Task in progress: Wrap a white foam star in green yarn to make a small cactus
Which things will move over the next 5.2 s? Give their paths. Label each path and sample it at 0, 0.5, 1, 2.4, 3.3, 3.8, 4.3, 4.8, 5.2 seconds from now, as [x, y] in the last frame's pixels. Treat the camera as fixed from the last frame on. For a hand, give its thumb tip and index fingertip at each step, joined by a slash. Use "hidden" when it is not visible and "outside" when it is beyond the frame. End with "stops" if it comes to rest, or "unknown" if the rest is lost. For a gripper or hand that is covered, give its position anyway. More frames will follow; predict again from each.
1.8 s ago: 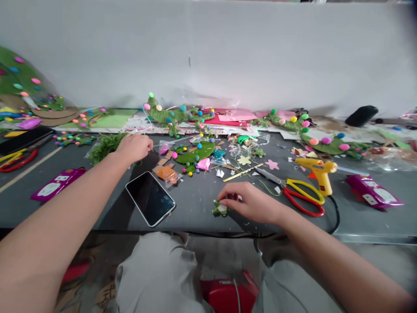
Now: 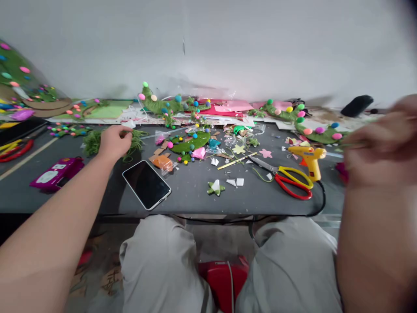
white foam star wrapped in green yarn: [216, 187] [215, 186] [225, 177] [240, 200] [229, 176] [233, 186] [235, 195] [232, 180] [239, 188]
strand of green yarn: hidden [232, 177] [242, 175] [250, 197] [241, 183] [250, 192] [242, 192] [245, 185] [255, 191]
left hand: [135, 134]/[137, 134] [218, 188]/[211, 180] [235, 185]/[228, 178] [253, 206]/[250, 204] [246, 185]/[243, 183] [250, 194]/[246, 192] [248, 202]/[241, 202] [247, 188]/[241, 190] [253, 194]/[248, 194]

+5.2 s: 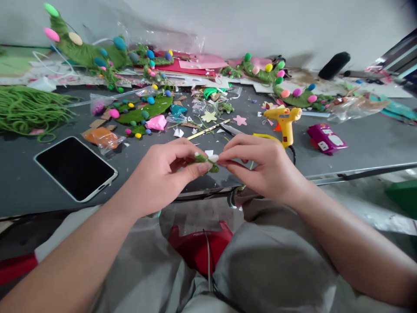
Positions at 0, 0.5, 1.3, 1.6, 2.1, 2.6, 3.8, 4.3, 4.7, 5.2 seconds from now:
white foam star wrapped in green yarn: [207, 163] [216, 166] [213, 158] [210, 154] [216, 157] [220, 163] [218, 158] [219, 160] [219, 155] [221, 169]
strand of green yarn: [216, 163] [218, 163] [215, 156] [215, 153] [224, 159] [222, 161] [225, 156] [228, 161] [227, 161] [227, 166]
left hand: [213, 166]/[209, 168] [214, 169]/[217, 173] [212, 160]/[218, 164] [214, 157]/[216, 155] [217, 162]/[217, 159] [209, 164]/[219, 164] [208, 159]/[218, 157] [220, 163]/[221, 159] [222, 159]/[223, 161] [223, 175]/[220, 177]
right hand: [226, 164]/[217, 167] [221, 157]/[221, 161] [224, 156]/[216, 158] [230, 157]/[216, 160] [236, 158]/[225, 161] [227, 158]/[228, 163] [236, 161]/[228, 164] [234, 163]/[229, 166] [232, 165]/[235, 169] [234, 166]/[229, 170]

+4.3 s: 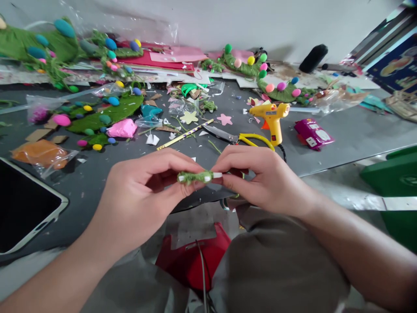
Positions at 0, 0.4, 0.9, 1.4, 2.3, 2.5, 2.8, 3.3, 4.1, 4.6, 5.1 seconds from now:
white foam star wrapped in green yarn: [198, 177] [198, 170] [203, 183] [190, 159] [194, 165] [193, 165] [204, 181] [192, 162] [204, 180] [193, 163] [204, 182]
strand of green yarn: [210, 177] [209, 177] [211, 179] [201, 163] [203, 167] [205, 169] [212, 175] [202, 164] [209, 171] [203, 168] [211, 176]
left hand: [200, 180]/[201, 175] [202, 175]/[204, 177] [207, 191]/[203, 193] [199, 162]/[197, 164] [204, 169]/[199, 172] [203, 169]/[200, 171] [213, 189]/[207, 192] [203, 167]/[200, 169] [211, 190]/[206, 192] [203, 167]/[198, 169] [208, 189]/[204, 194]
right hand: [218, 178]/[212, 182] [215, 183]/[219, 185] [220, 178]/[214, 184] [219, 175]/[206, 178] [215, 175]/[207, 181] [218, 179]/[210, 188] [220, 175]/[211, 182] [217, 176]/[205, 181] [220, 169]/[212, 178] [215, 176]/[208, 183] [220, 176]/[215, 182]

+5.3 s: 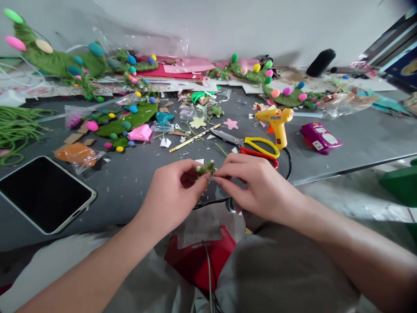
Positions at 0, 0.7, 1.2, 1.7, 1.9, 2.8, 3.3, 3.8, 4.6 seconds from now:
left hand: [213, 176]/[210, 177] [212, 181]/[207, 184] [221, 180]/[214, 183] [213, 166]/[204, 174] [217, 176]/[209, 181] [220, 183]/[210, 186] [218, 169]/[210, 174] [215, 171]/[209, 174] [217, 172]/[208, 180]

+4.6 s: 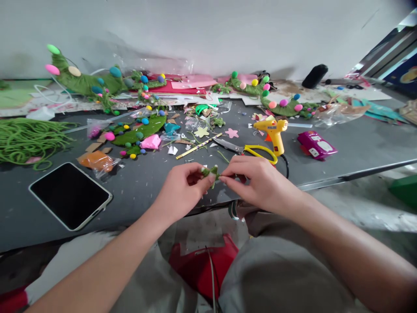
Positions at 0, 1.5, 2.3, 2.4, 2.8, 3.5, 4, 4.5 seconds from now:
white foam star wrapped in green yarn: [210, 174] [204, 163] [209, 169] [208, 167] [204, 164] [202, 163] [201, 161] [216, 182]
strand of green yarn: [218, 177] [213, 169] [218, 171] [220, 169] [220, 169] [215, 168] [208, 179] [221, 176]
left hand: [219, 177]/[211, 184] [211, 166]/[208, 170] [214, 174]/[211, 176] [214, 172]/[209, 175] [212, 166]/[206, 171] [207, 164]/[203, 168] [207, 165]/[204, 168] [220, 187]/[214, 190]
right hand: [225, 178]/[224, 182] [221, 175]/[217, 179] [225, 175]/[225, 177] [225, 173]/[225, 176] [228, 177]/[233, 179] [217, 173]/[216, 171] [210, 185]/[214, 192] [224, 177]/[228, 183]

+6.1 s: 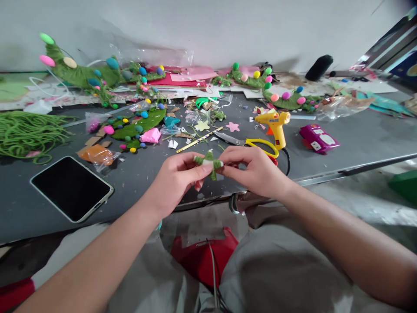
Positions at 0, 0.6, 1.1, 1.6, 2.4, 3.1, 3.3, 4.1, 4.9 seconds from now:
white foam star wrapped in green yarn: [209, 163] [210, 168] [215, 173] [213, 174] [214, 180] [213, 167] [213, 171] [213, 181] [213, 175]
strand of green yarn: [217, 165] [214, 167] [223, 175] [219, 173] [223, 182] [215, 167] [214, 172] [213, 177] [217, 175]
left hand: [216, 167]/[211, 169] [212, 174]/[210, 172] [218, 179]/[216, 176] [217, 172]/[205, 165] [223, 190]/[213, 184] [210, 171]/[212, 167] [217, 184]/[215, 171] [217, 178]/[214, 176] [214, 173]/[210, 171]
right hand: [218, 170]/[216, 174] [220, 173]/[220, 176] [223, 175]/[220, 178] [225, 177]/[222, 181] [228, 188]/[229, 189] [216, 177]/[220, 178] [217, 181]/[218, 183] [220, 178]/[220, 180] [228, 178]/[225, 177]

